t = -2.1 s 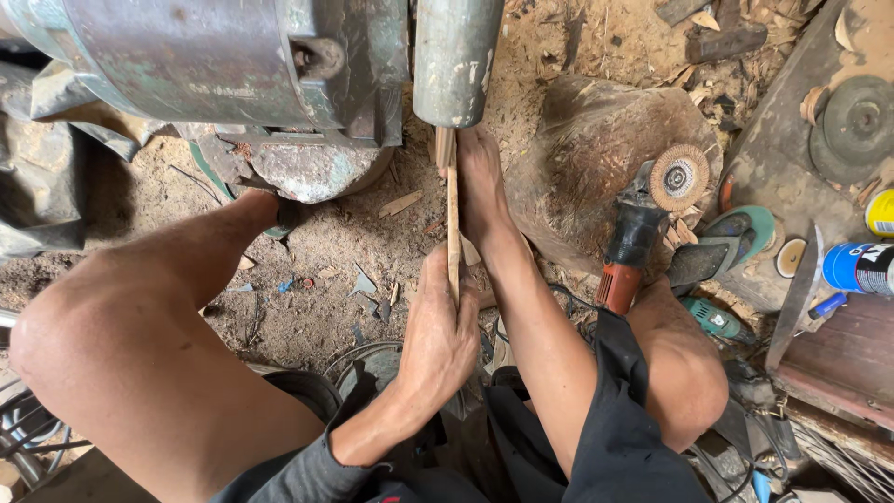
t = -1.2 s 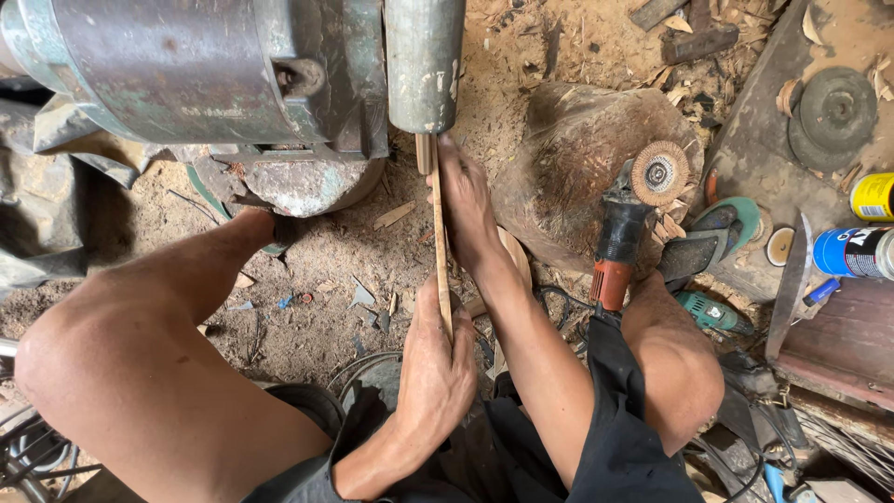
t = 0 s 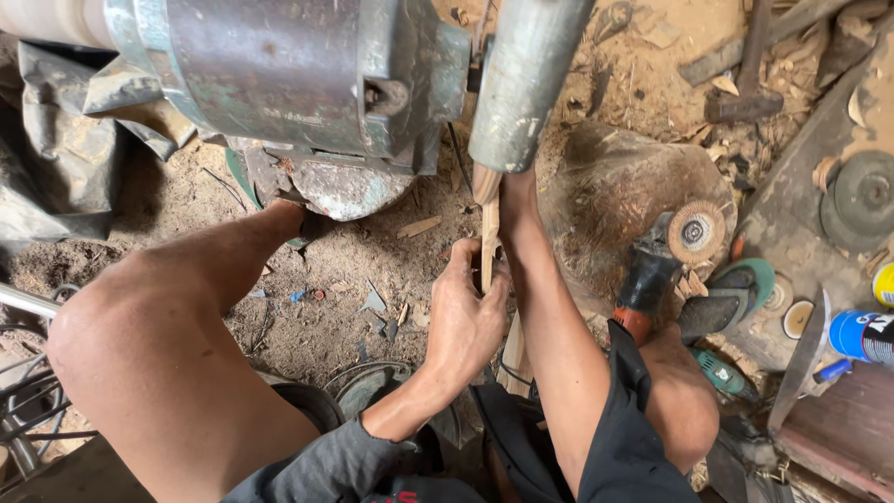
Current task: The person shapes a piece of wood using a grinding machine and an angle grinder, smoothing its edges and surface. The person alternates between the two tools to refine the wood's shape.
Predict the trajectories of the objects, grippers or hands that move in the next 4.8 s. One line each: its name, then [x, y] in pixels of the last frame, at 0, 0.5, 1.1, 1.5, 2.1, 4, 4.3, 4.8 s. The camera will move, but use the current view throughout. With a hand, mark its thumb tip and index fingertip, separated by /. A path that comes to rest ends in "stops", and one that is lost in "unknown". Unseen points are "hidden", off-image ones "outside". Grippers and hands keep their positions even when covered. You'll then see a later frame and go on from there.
flat blade-shaped wooden piece: [490, 224] [487, 214] [596, 170] [656, 213] [227, 283] [221, 71] [214, 91] [230, 131]
left hand: [497, 271]/[490, 254] [506, 226]/[493, 224] [526, 316]/[525, 271] [530, 364]/[541, 319] [194, 385]/[193, 308] [246, 85]/[230, 74] [250, 97]/[220, 84] [263, 130]/[236, 130]
right hand: [510, 137]/[485, 140] [504, 140]/[488, 148] [623, 164]/[592, 116] [738, 228]/[663, 162] [301, 310]/[295, 285] unknown

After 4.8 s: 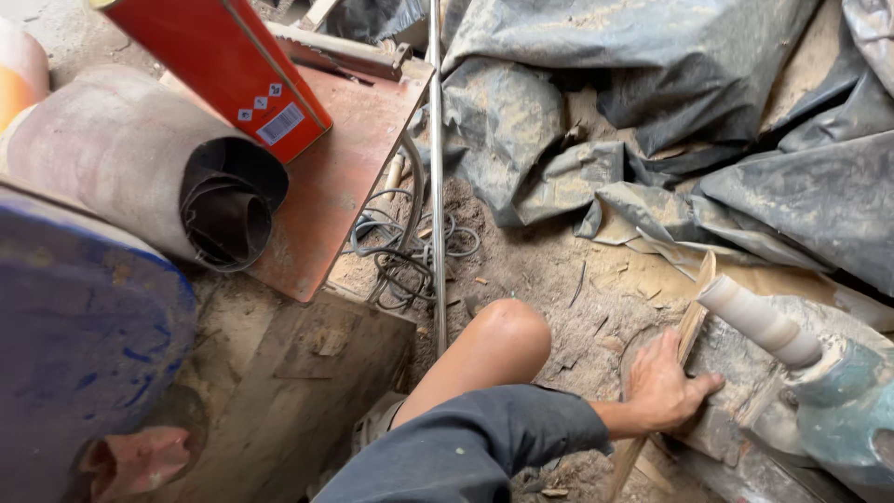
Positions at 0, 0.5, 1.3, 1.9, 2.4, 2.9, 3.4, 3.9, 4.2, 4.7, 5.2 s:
flat blade-shaped wooden piece: [680, 349] [622, 398] [667, 359] [625, 439] [618, 450] [646, 422] [676, 374] [648, 426] [670, 395] [670, 397] [661, 373]
left hand: [713, 386]/[677, 347] [623, 313]/[655, 347] [626, 264]/[685, 287] [625, 355]/[631, 364] [618, 375]/[632, 362] [625, 342]/[657, 350] [624, 283]/[675, 305] [610, 342]/[643, 364] [617, 303]/[668, 330] [616, 309]/[658, 329] [602, 287]/[648, 304]
right hand: [739, 364]/[732, 383] [711, 493]/[716, 478] [655, 387]/[660, 363] [605, 481]/[615, 444] outside/[607, 459] [624, 481]/[629, 442] [661, 413]/[674, 384] [623, 490]/[633, 449] [651, 443]/[665, 409] [650, 447]/[660, 413] [644, 416]/[653, 380]

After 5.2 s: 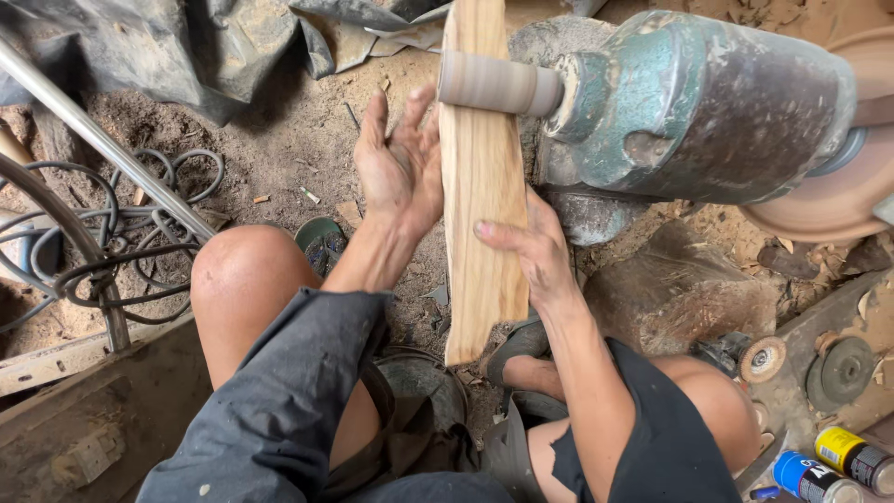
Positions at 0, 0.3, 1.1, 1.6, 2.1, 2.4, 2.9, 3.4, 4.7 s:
flat blade-shaped wooden piece: [483, 168] [489, 148] [498, 178] [501, 213] [478, 278] [439, 252] [440, 263] [425, 170] [476, 180]
left hand: [371, 91]/[432, 86] [367, 55]/[440, 45] [382, 88]/[464, 83] [388, 96]/[472, 93] [380, 174]/[445, 174] [394, 214]/[399, 195] [466, 256]/[485, 247] [316, 139]/[310, 127] [367, 94]/[455, 71]
right hand: [483, 232]/[481, 178] [484, 200]/[479, 157] [496, 244]/[494, 198] [501, 295]/[499, 237] [485, 361]/[476, 309] [477, 338]/[493, 288] [489, 323]/[525, 275] [476, 295]/[472, 261] [460, 250]/[458, 227]

